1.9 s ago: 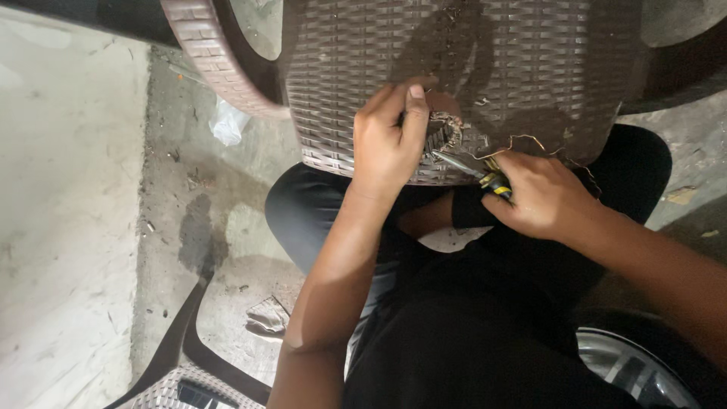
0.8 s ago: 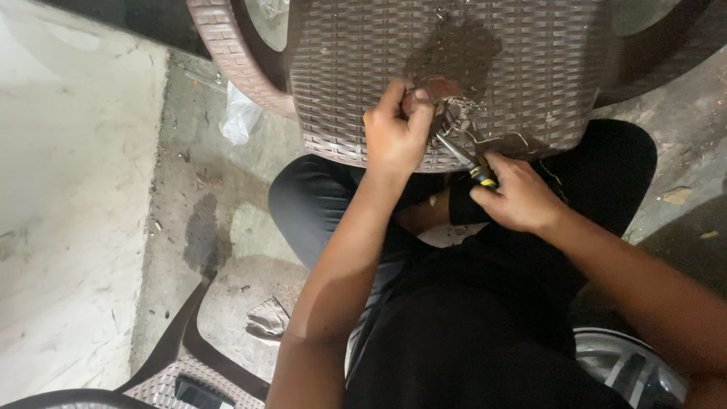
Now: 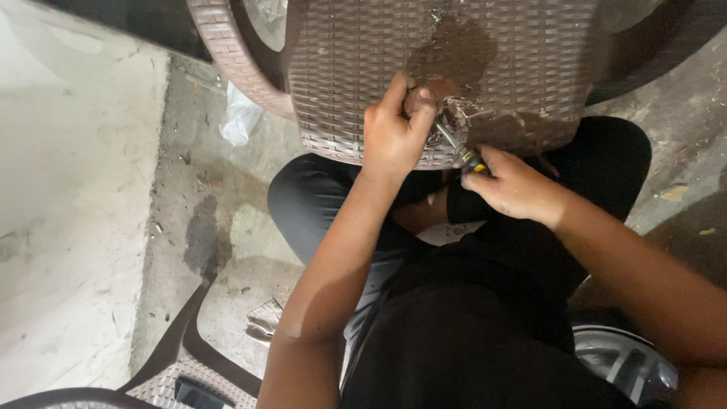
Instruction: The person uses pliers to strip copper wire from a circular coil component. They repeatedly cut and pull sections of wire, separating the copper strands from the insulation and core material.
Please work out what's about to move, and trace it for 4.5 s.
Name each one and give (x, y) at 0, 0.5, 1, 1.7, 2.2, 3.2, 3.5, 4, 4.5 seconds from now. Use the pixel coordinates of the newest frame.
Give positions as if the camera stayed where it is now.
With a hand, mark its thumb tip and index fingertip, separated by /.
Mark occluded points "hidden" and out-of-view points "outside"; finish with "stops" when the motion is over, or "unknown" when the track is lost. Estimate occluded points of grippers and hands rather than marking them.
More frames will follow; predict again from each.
round stator coil with copper wire: (440, 107) (435, 102) (434, 100) (433, 99) (426, 110) (418, 96) (423, 73) (414, 106) (430, 87)
yellow and black needle-nose pliers: (467, 157) (462, 174) (470, 182) (459, 174) (526, 144) (480, 136) (468, 110) (375, 188) (416, 204)
left hand: (426, 92)/(417, 91) (418, 84)/(409, 85) (417, 85)/(407, 88) (413, 83)/(408, 86) (405, 93)/(404, 95) (414, 50)/(388, 77) (401, 41)/(390, 69) (454, 76)/(398, 36) (446, 102)/(445, 63)
right hand: (467, 181)/(464, 167) (471, 198)/(444, 174) (482, 206)/(452, 176) (466, 195)/(459, 176) (505, 162)/(521, 140) (451, 160)/(456, 131) (431, 127)/(440, 113) (354, 193)/(362, 181) (410, 219)/(395, 208)

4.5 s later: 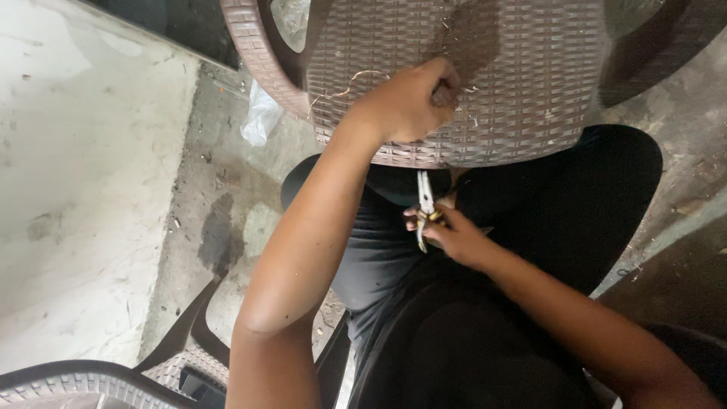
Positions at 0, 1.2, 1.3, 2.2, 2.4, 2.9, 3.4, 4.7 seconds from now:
round stator coil with copper wire: (443, 97) (440, 108) (440, 107) (443, 112) (442, 110) stops
yellow and black needle-nose pliers: (427, 211) (428, 158) (428, 157) (428, 157) (427, 164) (430, 171) stops
left hand: (458, 111)/(458, 75) (448, 77)/(441, 84) (452, 75)/(440, 86) (445, 65)/(426, 107) (440, 57)/(423, 100) (440, 55)/(423, 93) (433, 54)/(423, 91) (432, 57)/(424, 97)
right hand: (420, 226)/(407, 215) (440, 158)/(403, 166) (439, 155)/(406, 164) (413, 178)/(417, 175) (412, 185)/(417, 184) (435, 180)/(407, 178) (420, 186)/(419, 186) (421, 192)/(425, 191)

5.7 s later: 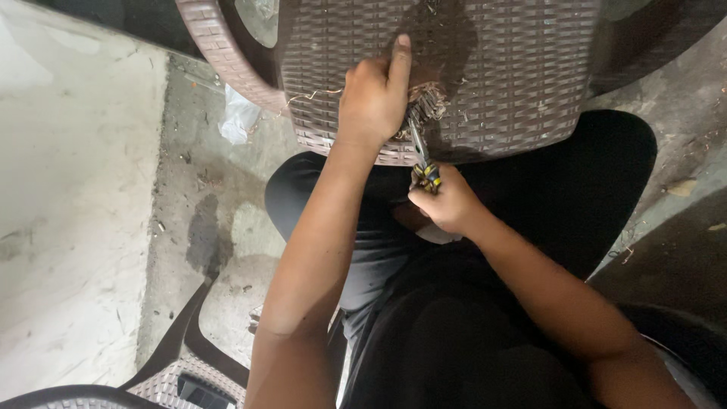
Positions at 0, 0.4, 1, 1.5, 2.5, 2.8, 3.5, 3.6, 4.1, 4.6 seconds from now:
round stator coil with copper wire: (420, 98) (423, 94) (425, 94) (426, 108) (426, 110) (423, 106) (443, 130) (454, 133) (414, 95) (416, 125)
yellow and black needle-nose pliers: (425, 168) (423, 140) (424, 157) (494, 132) (476, 147) (471, 159) (560, 164) (550, 158) (485, 237) (465, 213)
left hand: (405, 38)/(400, 80) (410, 44)/(403, 84) (415, 49)/(406, 87) (436, 75)/(403, 109) (438, 138)/(418, 133) (420, 114)/(426, 121) (434, 82)/(391, 138) (432, 78)/(397, 145) (403, 30)/(384, 109) (418, 87)/(383, 123)
right hand: (411, 191)/(416, 187) (420, 161)/(414, 165) (428, 178)/(400, 168) (496, 154)/(471, 142) (439, 161)/(448, 141) (446, 171)/(448, 157) (508, 200)/(518, 167) (496, 194)/(513, 153) (463, 257)/(460, 226) (458, 240)/(451, 212)

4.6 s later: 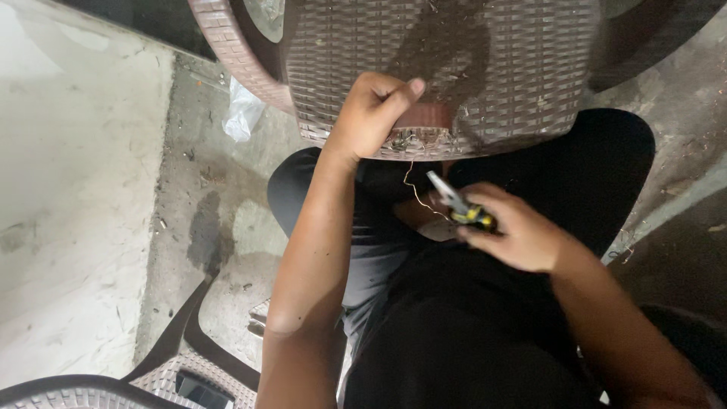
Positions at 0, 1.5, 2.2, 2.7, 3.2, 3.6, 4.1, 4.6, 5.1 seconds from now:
round stator coil with copper wire: (417, 123) (455, 156) (456, 151) (446, 126) (443, 115) (439, 114) (430, 113) (416, 118) (430, 120)
yellow and black needle-nose pliers: (465, 210) (468, 206) (458, 191) (448, 165) (446, 163) (444, 163) (441, 165) (443, 173) (437, 177)
left hand: (419, 85)/(385, 120) (457, 114)/(428, 166) (458, 114)/(424, 160) (451, 90)/(425, 134) (450, 77)/(426, 121) (439, 78)/(419, 120) (432, 76)/(415, 114) (412, 64)/(420, 93) (425, 85)/(410, 127)
right hand: (458, 237)/(450, 210) (489, 213)/(458, 194) (463, 196)/(436, 203) (438, 184)/(438, 183) (433, 187)/(437, 186) (431, 187)/(433, 186) (428, 188)/(434, 184) (428, 190)/(442, 162) (438, 192)/(420, 183)

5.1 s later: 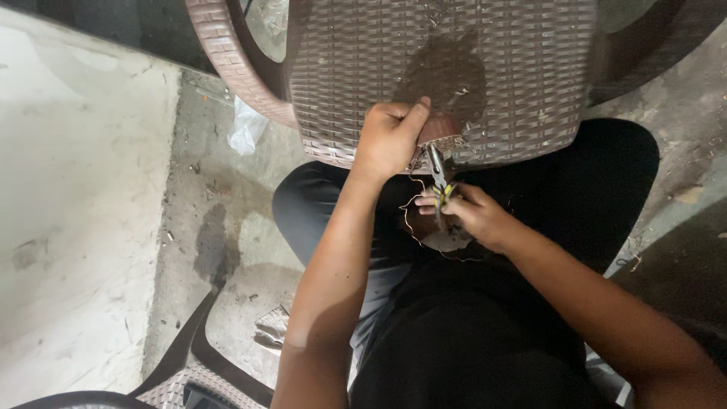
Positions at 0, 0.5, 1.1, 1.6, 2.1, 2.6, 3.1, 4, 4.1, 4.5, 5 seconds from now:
left hand: (427, 99)/(413, 140) (426, 103)/(420, 135) (417, 95)/(417, 130) (419, 97)/(414, 132) (422, 101)/(416, 135) (422, 102)/(414, 138) (420, 98)/(417, 134) (412, 93)/(409, 133) (412, 92)/(409, 133) (411, 89)/(407, 127) (402, 82)/(399, 124)
right hand: (442, 202)/(424, 193) (441, 198)/(416, 197) (430, 202)/(428, 200) (444, 200)/(423, 190) (445, 202)/(420, 197) (444, 192)/(419, 195) (423, 198)/(425, 194) (447, 173)/(417, 189) (448, 172)/(416, 192) (420, 200)/(425, 194) (425, 195)/(432, 187)

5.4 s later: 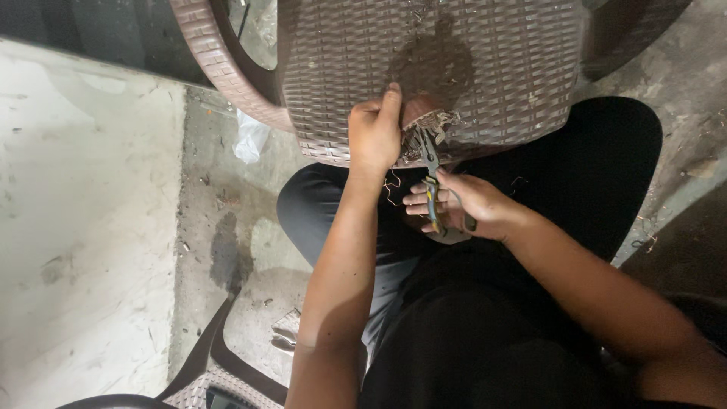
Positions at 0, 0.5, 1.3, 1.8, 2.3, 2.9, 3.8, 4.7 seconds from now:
left hand: (395, 86)/(396, 129) (398, 92)/(398, 132) (389, 87)/(389, 132) (391, 90)/(395, 133) (419, 92)/(422, 122) (410, 85)/(408, 121) (402, 66)/(401, 104) (379, 75)/(388, 121)
right hand: (441, 170)/(415, 190) (447, 170)/(430, 191) (433, 190)/(438, 175) (441, 182)/(424, 192) (439, 168)/(428, 188) (444, 175)/(425, 189) (421, 197)/(433, 190) (422, 190)/(434, 184)

